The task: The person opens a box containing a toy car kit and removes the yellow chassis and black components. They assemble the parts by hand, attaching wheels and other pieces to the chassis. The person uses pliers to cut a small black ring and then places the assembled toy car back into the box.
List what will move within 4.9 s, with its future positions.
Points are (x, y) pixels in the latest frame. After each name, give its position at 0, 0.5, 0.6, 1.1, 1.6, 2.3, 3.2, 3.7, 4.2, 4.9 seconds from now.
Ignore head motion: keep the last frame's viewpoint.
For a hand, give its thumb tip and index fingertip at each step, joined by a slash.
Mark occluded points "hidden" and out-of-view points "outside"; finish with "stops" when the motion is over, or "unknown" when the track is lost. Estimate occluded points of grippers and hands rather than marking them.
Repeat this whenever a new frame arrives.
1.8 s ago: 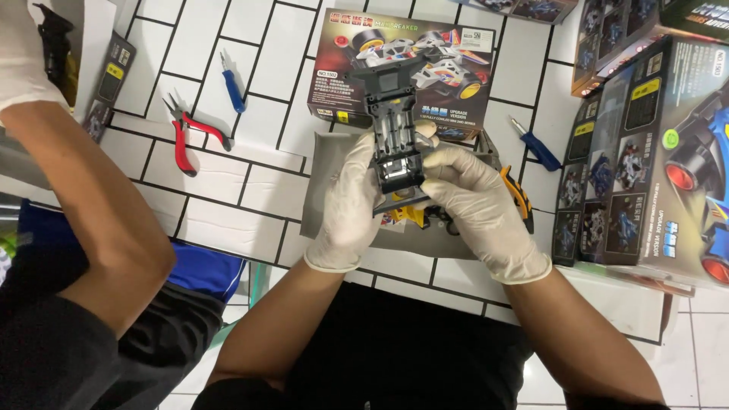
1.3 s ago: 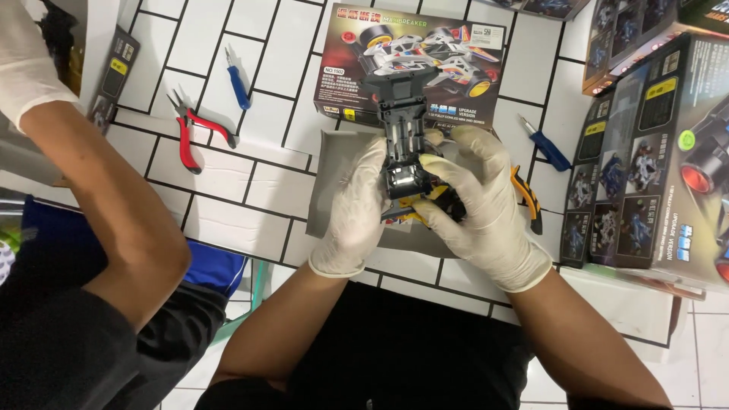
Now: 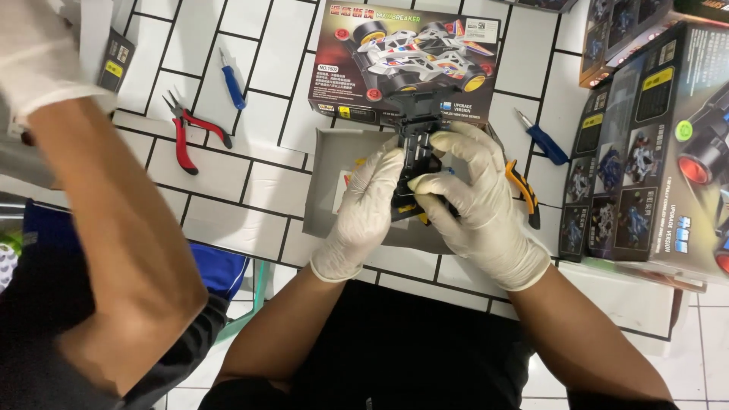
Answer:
black toy car chassis: (417, 150) (351, 126) (367, 130) (411, 145) (419, 149) (424, 153) (422, 152) (420, 152) (421, 153) (373, 131)
left hand: (394, 166)/(394, 145) (355, 164)/(354, 140) (363, 166)/(362, 143) (388, 176)/(394, 152) (398, 177)/(404, 154) (391, 171)/(403, 154) (394, 174)/(402, 158) (393, 176)/(403, 158) (387, 169)/(403, 158) (360, 135)/(365, 116)
right hand: (417, 186)/(418, 186) (434, 171)/(424, 163) (443, 169)/(428, 157) (426, 186)/(413, 170) (419, 179)/(416, 165) (423, 178)/(422, 168) (417, 181)/(415, 172) (419, 184)/(413, 172) (422, 184)/(422, 185) (435, 178)/(443, 179)

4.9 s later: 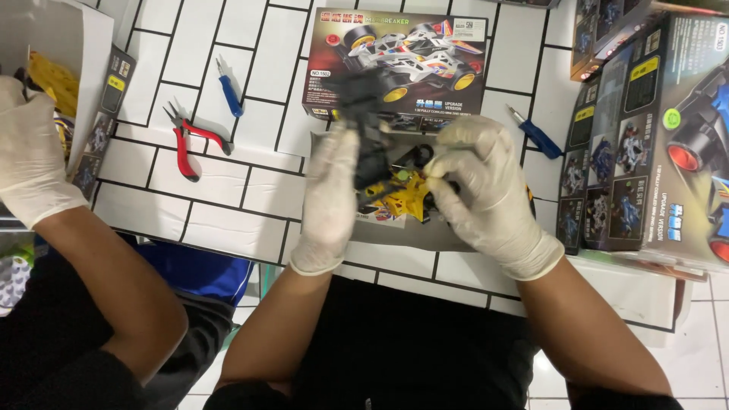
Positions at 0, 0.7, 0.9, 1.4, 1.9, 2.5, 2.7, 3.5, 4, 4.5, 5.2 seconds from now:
black toy car chassis: (366, 132) (366, 141) (380, 135) (392, 204) (408, 206) (386, 205) (386, 205) (386, 205) hidden hidden hidden
box lid with white race car picture: (395, 66) (395, 66) (395, 66) (395, 66) (395, 66) (395, 66) (391, 67) (368, 127) (379, 175) (387, 190) (395, 192)
left hand: (352, 137)/(358, 118) (352, 159)/(351, 143) (316, 148)/(322, 114) (373, 193)/(370, 159) (390, 204)/(393, 175) (315, 101)/(303, 73) (308, 91)/(305, 87) (263, 147)/(287, 128) (284, 204)/(285, 178) (306, 222)/(299, 198) (316, 228)/(303, 201)
right hand: (426, 176)/(434, 177) (391, 216)/(408, 124) (417, 206)/(427, 126) (415, 252)/(401, 184) (437, 222)/(423, 200) (472, 107)/(486, 81) (460, 106)/(485, 82) (455, 175)/(480, 124) (463, 223)/(489, 174) (470, 253)/(493, 204) (484, 249)/(496, 201)

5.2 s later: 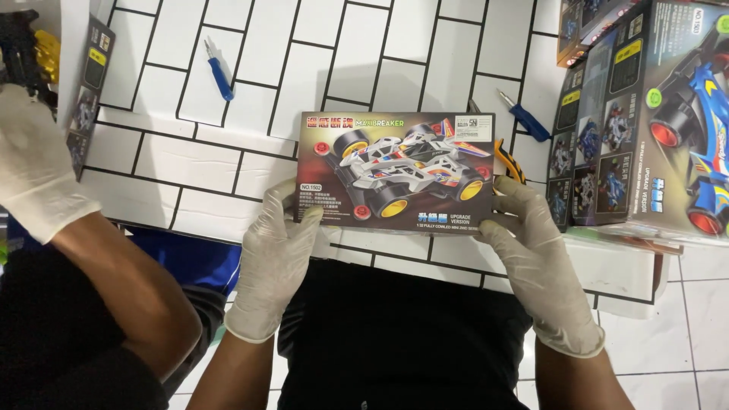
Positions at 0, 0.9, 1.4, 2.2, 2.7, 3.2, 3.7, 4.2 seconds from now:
box lid with white race car picture: (396, 172) (393, 170) (393, 165) (387, 175) (388, 174) (386, 174) (383, 175) (380, 176)
left hand: (319, 209)/(305, 183) (311, 121)/(300, 95) (316, 127)/(305, 101) (504, 103)/(470, 121) (517, 103)/(461, 126) (490, 118)/(463, 119) (457, 119)/(448, 86) (357, 184)/(323, 126)
right hand: (484, 226)/(494, 179) (467, 138)/(488, 104) (475, 122)/(482, 93) (459, 129)/(491, 89) (462, 122)/(489, 98) (463, 129)/(479, 109) (464, 140)/(478, 127) (459, 206)/(458, 166)

